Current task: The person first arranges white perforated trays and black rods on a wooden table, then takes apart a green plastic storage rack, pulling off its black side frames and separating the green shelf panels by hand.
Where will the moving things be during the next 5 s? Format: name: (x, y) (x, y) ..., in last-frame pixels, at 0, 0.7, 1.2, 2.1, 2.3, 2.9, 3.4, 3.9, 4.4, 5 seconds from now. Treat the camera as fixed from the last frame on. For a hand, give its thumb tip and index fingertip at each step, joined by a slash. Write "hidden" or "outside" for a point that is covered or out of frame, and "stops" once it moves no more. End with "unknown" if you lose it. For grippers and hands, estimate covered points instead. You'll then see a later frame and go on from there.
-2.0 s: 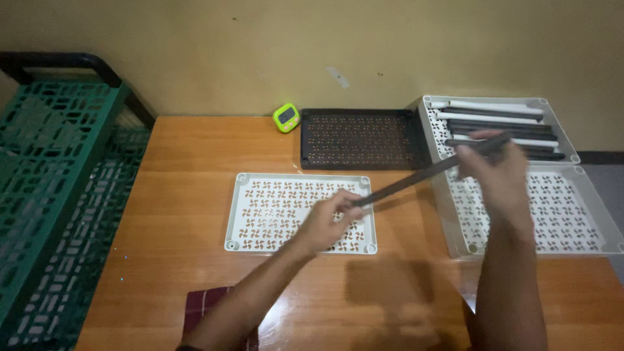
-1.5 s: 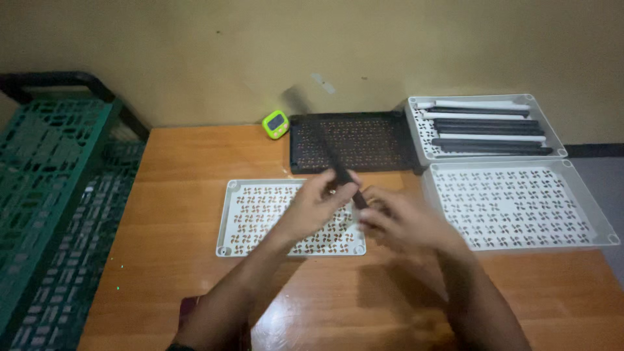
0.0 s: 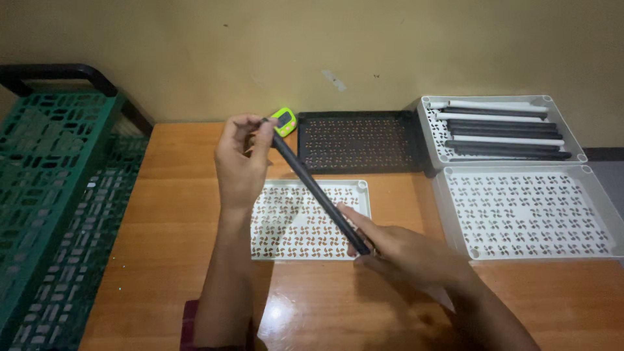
black rod: (317, 190) (391, 170) (332, 142) (484, 153) (503, 155) (512, 155) hidden hidden hidden hidden
left hand: (267, 127)/(262, 122) (311, 180)/(300, 178) (378, 200)/(378, 193) (429, 165)/(438, 152) (440, 157)/(444, 147) (471, 178)/(476, 150) (464, 177)/(468, 168) (465, 173)/(457, 150) (459, 172)/(470, 147) (462, 176)/(472, 147)
right hand: (361, 266)/(338, 217) (489, 161)/(471, 160) (394, 212)/(377, 207) (518, 153)/(526, 144) (520, 161)/(529, 152) (493, 162)/(505, 148) (489, 165)/(497, 161) (484, 172)/(495, 161) (486, 170)/(502, 162) (482, 167)/(501, 164)

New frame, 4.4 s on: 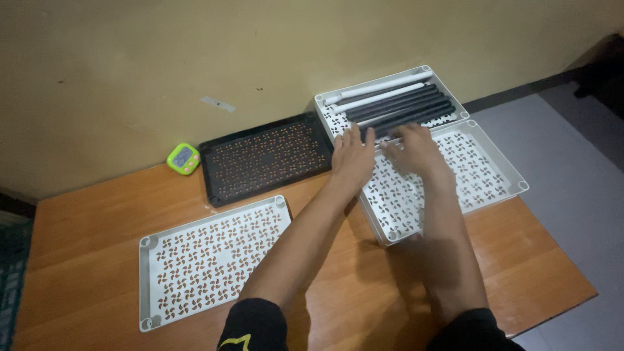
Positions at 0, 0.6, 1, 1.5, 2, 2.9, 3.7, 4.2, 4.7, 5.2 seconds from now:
small white perforated tray: (222, 259) (222, 259) (222, 259) (222, 259) (222, 259) (222, 259) (222, 259) (222, 259) (219, 259) (237, 260)
lime green digital timer: (183, 158) (183, 158) (183, 158) (183, 158) (183, 158) (183, 158) (164, 166) (140, 172) stops
left hand: (365, 154)/(368, 128) (368, 157)/(369, 128) (366, 160)/(364, 144) (369, 152)/(368, 142) (349, 187)/(349, 157) (202, 199)/(186, 181) (205, 174)/(185, 160) (226, 201)/(214, 180) (158, 197)/(158, 193) (125, 219)/(114, 195)
right hand: (385, 147)/(398, 134) (383, 144)/(399, 136) (382, 142)/(397, 136) (385, 138)/(395, 132) (384, 140)/(401, 123) (258, 286)/(248, 249) (255, 293)/(249, 258) (255, 291)/(248, 255) (269, 287)/(256, 276) (295, 240)/(293, 249)

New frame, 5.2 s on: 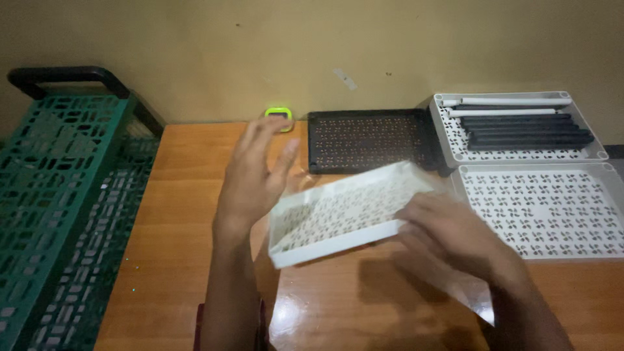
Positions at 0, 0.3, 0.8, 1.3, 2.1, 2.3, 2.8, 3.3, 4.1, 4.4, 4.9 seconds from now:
small white perforated tray: (351, 214) (396, 130) (363, 135) (362, 133) (358, 139) (346, 147) (360, 143) (372, 134) (367, 141) (364, 142) (360, 144)
left hand: (295, 143)/(287, 123) (325, 187)/(320, 162) (319, 164)/(312, 158) (326, 170)/(319, 155) (314, 180)/(317, 168) (300, 189)/(297, 180) (302, 178)/(314, 164) (310, 161)/(317, 158) (314, 169)/(313, 162) (308, 176)/(309, 169) (306, 180)/(303, 171)
right hand: (407, 214)/(399, 222) (441, 184)/(439, 172) (482, 154)/(505, 126) (422, 183)/(424, 172) (390, 177)/(393, 160) (381, 183)/(380, 170) (404, 166)/(396, 161) (414, 169)/(405, 159) (405, 166)/(401, 161) (408, 165)/(402, 161) (393, 177)/(402, 153)

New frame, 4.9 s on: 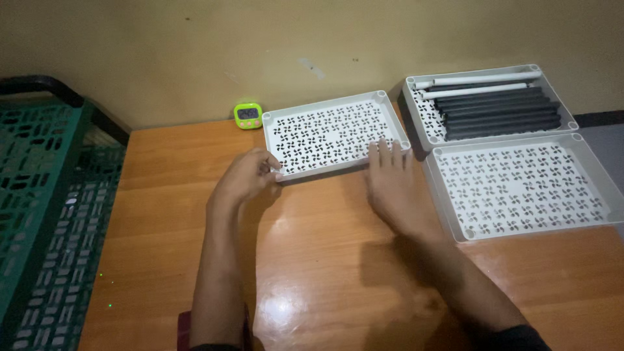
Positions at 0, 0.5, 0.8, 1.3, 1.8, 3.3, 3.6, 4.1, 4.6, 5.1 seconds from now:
small white perforated tray: (333, 137) (336, 135) (337, 137) (339, 140) (325, 165) (319, 188) (320, 186) (325, 175) (326, 170) (323, 175)
black perforated tray: hidden hidden hidden (342, 174) (321, 202) (319, 232) (321, 230) (318, 135) (323, 133) (320, 127)
left hand: (278, 178)/(275, 169) (277, 164)/(267, 144) (281, 164)/(272, 146) (290, 170)/(281, 142) (271, 186)/(257, 140) (257, 147)/(250, 156) (251, 147)/(244, 168) (241, 138)/(244, 126) (245, 133)/(248, 118) (235, 131)/(254, 136)
right hand: (368, 169)/(375, 143) (355, 178)/(356, 152) (355, 181)/(357, 153) (358, 183)/(360, 161) (370, 160)/(394, 122) (361, 168)/(379, 136) (383, 163)/(388, 153) (426, 130)/(402, 129) (427, 141)/(412, 134) (415, 138)/(406, 125)

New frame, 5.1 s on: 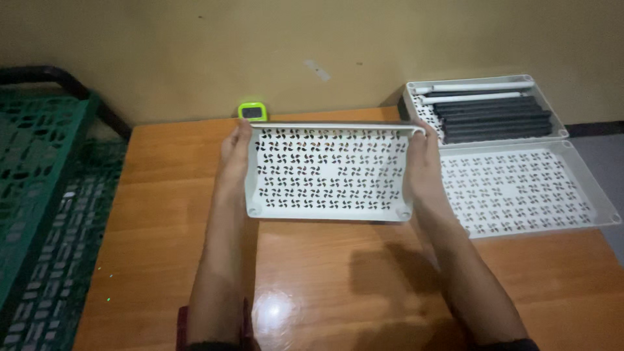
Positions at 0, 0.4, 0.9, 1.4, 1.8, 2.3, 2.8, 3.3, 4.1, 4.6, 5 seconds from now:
small white perforated tray: (330, 172) (407, 175) (507, 178) (525, 183) (516, 183) (524, 180) (526, 179) (526, 174) (520, 174) (523, 180) (523, 180)
black perforated tray: (331, 123) (420, 166) (550, 228) (563, 221) (566, 223) (581, 221) (576, 218) (555, 215) (549, 219) (568, 217) (568, 217)
left hand: (244, 127)/(262, 133) (326, 165)/(315, 130) (449, 166)/(439, 138) (462, 169)/(438, 150) (459, 166)/(435, 144) (479, 219)/(455, 173) (433, 131)/(420, 113) (436, 129)/(422, 114) (452, 170)/(451, 171) (458, 183)/(438, 166) (397, 219)/(388, 166)
right hand: (421, 136)/(412, 125) (504, 118)/(476, 122) (594, 131)/(576, 143) (604, 136)/(597, 149) (583, 142)/(586, 152) (569, 176)/(569, 172) outside outside/(615, 179) (621, 193)/(615, 188) outside (478, 183)/(512, 147)

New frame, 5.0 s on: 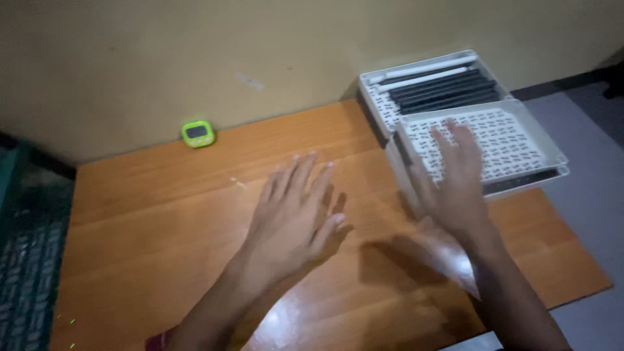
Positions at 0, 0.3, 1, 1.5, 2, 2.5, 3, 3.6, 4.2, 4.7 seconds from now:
green plastic storage rack with black frames: (24, 239) (24, 239) (24, 239) (24, 239) (24, 239) (24, 239) outside outside outside outside
left hand: (339, 216)/(323, 166) (251, 234)/(226, 181) (232, 226)/(204, 180) (212, 222)/(178, 174) (120, 312)/(71, 279) outside outside outside outside unknown
right hand: (415, 167)/(437, 129) (309, 197)/(317, 142) (296, 207)/(304, 158) (271, 223)/(276, 174) (207, 270)/(192, 221) (115, 329)/(85, 289) (6, 269)/(1, 222) outside outside outside

